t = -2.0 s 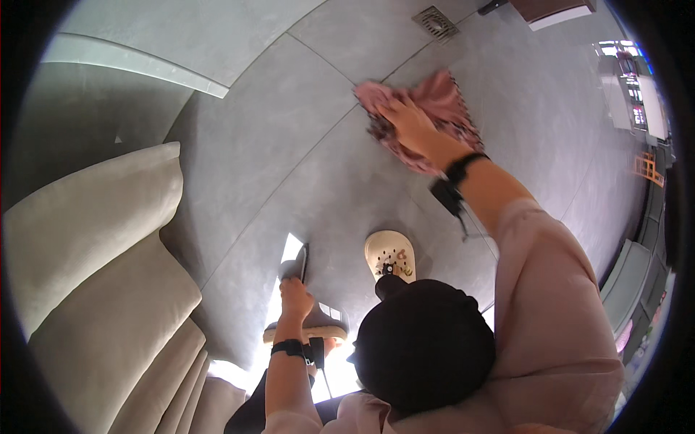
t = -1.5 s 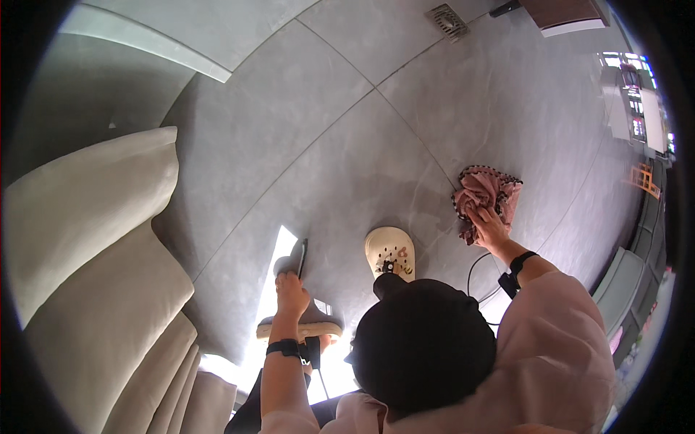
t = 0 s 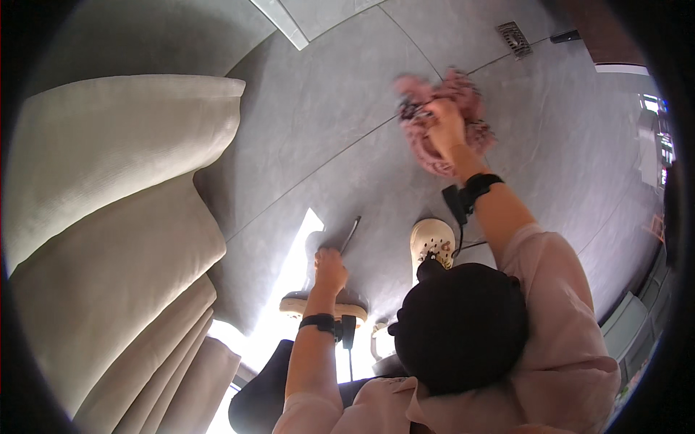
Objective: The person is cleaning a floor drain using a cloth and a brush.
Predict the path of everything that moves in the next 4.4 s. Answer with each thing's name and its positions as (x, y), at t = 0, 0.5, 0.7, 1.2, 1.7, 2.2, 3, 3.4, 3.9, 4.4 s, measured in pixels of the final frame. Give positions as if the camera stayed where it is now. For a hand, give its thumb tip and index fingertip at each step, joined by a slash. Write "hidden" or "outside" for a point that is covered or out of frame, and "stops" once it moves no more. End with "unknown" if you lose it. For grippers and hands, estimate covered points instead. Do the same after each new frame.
pink cloth with dark patterned edging: (443, 119) (432, 125) (430, 112) (442, 122) (423, 121) (389, 97) (369, 126) (370, 124) (356, 127) (372, 114)
narrow black crevice brush: (346, 242) (351, 241) (350, 241) (354, 238) (354, 242) stops
right hand: (410, 123)/(411, 119) (385, 128)/(386, 119) (406, 113)/(404, 103) (400, 115)/(401, 108) (383, 118)/(387, 114) (327, 112)/(328, 102) (367, 132)/(355, 126) (352, 140)/(339, 135) (353, 139)/(343, 138) (358, 129)/(348, 127)

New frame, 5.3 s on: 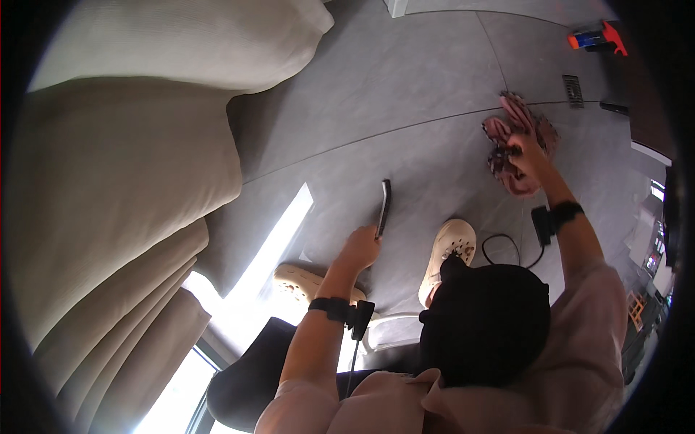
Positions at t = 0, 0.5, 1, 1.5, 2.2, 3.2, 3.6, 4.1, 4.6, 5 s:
narrow black crevice brush: (382, 217) (434, 158) (474, 125) (541, 140) (644, 102) hidden hidden hidden hidden (515, 121)
left hand: (379, 237)/(376, 235) (411, 212)/(406, 209) (360, 230)/(354, 223) (363, 216)/(363, 211) (373, 214)/(371, 208) (345, 216)/(342, 215) (336, 223)/(335, 221) (334, 229)/(333, 227) (335, 229)/(333, 226) (340, 243)/(324, 231)
right hand: (510, 152)/(508, 139) (453, 180)/(452, 164) (481, 136)/(482, 135) (546, 153)/(549, 149) (633, 107)/(625, 114) unknown

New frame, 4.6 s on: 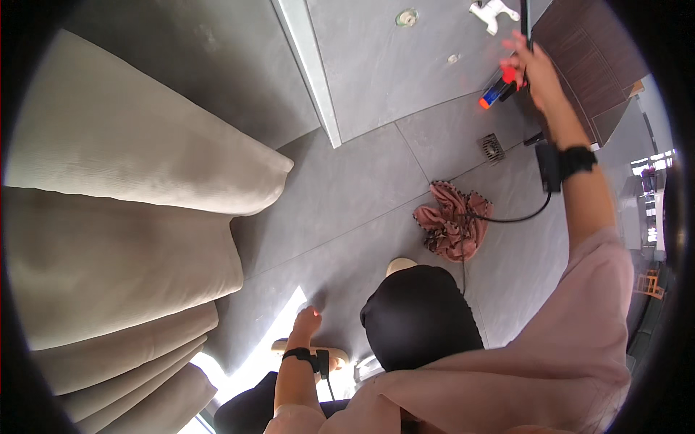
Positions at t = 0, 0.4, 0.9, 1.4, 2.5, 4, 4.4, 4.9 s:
pink cloth with dark patterned edging: (453, 221) (453, 221) (442, 205) (430, 210) (412, 211) stops
narrow black crevice brush: (527, 33) (443, 198) (423, 180) (400, 196) (364, 231) (343, 240) (350, 237) (403, 232)
left hand: (316, 313)/(315, 312) (321, 323)/(307, 316) (321, 327)/(302, 317) (323, 326)/(305, 316) (328, 321)/(308, 314) stops
right hand: (516, 44)/(509, 42) (442, 216)/(453, 204) (421, 200)/(428, 193) (407, 216)/(410, 206) (374, 233)/(361, 229) (354, 240)/(345, 236) (361, 238)/(349, 233) (415, 235)/(409, 222)

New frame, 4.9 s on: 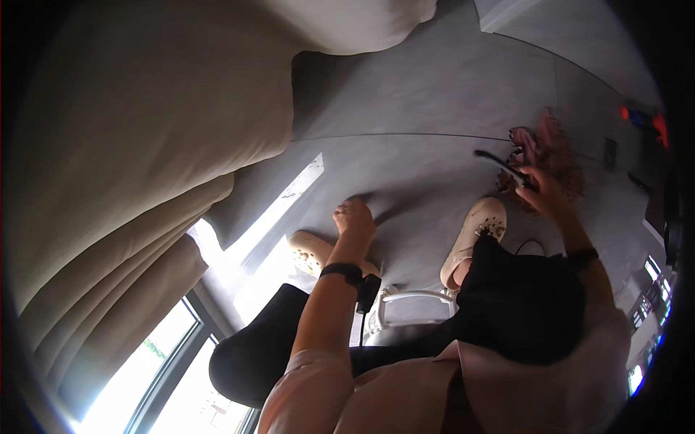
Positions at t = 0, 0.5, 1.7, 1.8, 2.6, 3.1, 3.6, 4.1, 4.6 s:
pink cloth with dark patterned edging: (543, 161) (487, 142) (266, 195) (261, 197) (227, 190) (406, 149) (334, 173) (473, 115) (471, 113)
narrow black crevice brush: (509, 170) (459, 136) (545, 179) (541, 174) (528, 166) (545, 169) (548, 191) (525, 170) (545, 192)
left hand: (372, 219)/(355, 203) (439, 195)/(436, 170) (291, 186)/(271, 190) (293, 184)/(272, 185) (269, 177)/(260, 163) (401, 199)/(395, 177) (358, 177)/(342, 166) (438, 166)/(444, 141) (461, 168)/(458, 147)
right hand: (521, 183)/(521, 164) (474, 160)/(478, 147) (538, 192)/(540, 194) (533, 189)/(536, 189) (531, 189)/(535, 184) (534, 186)/(538, 184) (536, 198)/(538, 198) (523, 187)/(522, 189) (543, 212)/(546, 218)

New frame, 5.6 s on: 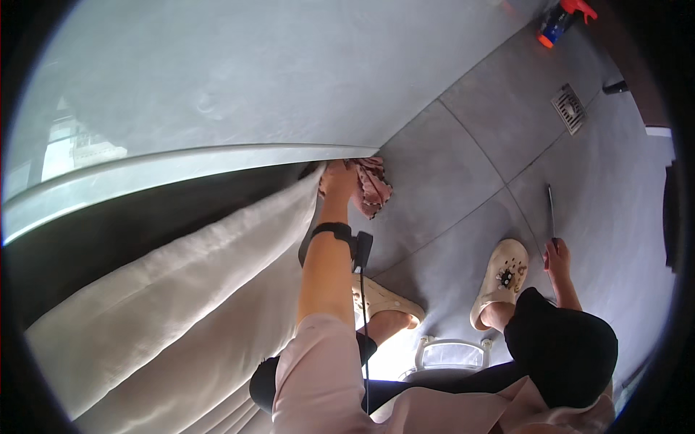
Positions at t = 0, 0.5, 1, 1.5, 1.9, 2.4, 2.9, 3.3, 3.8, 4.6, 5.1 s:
pink cloth with dark patterned edging: (365, 184) (421, 155) (403, 168) (460, 146) (466, 131) (408, 174) (394, 185) stops
narrow black crevice brush: (552, 220) (545, 221) (551, 229) (550, 228) (549, 227) (520, 219) (514, 201) (515, 201) (482, 147) (488, 156) (553, 174)
left hand: (352, 166)/(342, 157) (448, 153)/(436, 129) (419, 173)/(398, 149) (470, 153)/(472, 129) (491, 152)/(480, 115) (414, 185)/(390, 167) (402, 192)/(368, 174) (402, 191)/(369, 175) (408, 191)/(373, 173) (408, 192)/(376, 176) (406, 192)/(371, 171)
right hand: (550, 240)/(549, 244) (543, 239)/(542, 245) (544, 244)/(543, 250) (545, 245)/(543, 251) (543, 242)/(542, 250) (528, 239)/(529, 232) (525, 216)/(523, 216) (521, 207)/(526, 214) (497, 170)/(502, 173) (499, 167)/(503, 173) (544, 204)/(545, 208)

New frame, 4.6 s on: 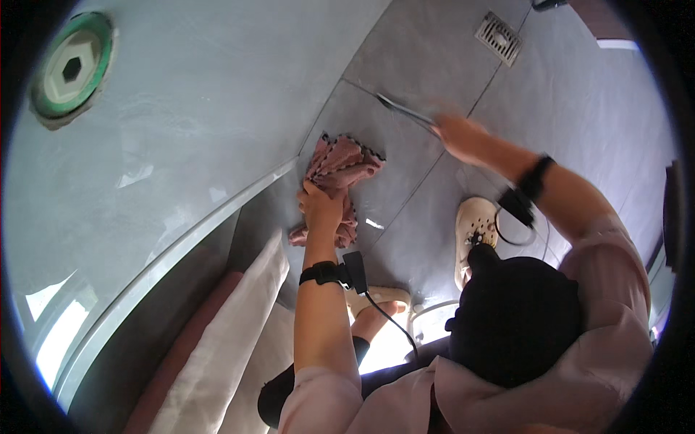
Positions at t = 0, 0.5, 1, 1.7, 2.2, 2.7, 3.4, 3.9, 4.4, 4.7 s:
narrow black crevice brush: (417, 117) (497, 110) (480, 131) (471, 153) (491, 109) (496, 109) (485, 113) (503, 100) (482, 100) (483, 106)
left hand: (343, 185)/(306, 181) (342, 185)/(300, 178) (341, 184)/(298, 176) (339, 185)/(298, 178) stops
right hand: (432, 126)/(439, 129) (496, 145)/(497, 148) (484, 149)/(486, 152) (478, 164)/(482, 171) (493, 122)/(488, 141) (494, 116)/(493, 138) (494, 121)/(491, 137) (495, 112)/(484, 129) (481, 102)/(469, 120) (477, 114)/(470, 138)

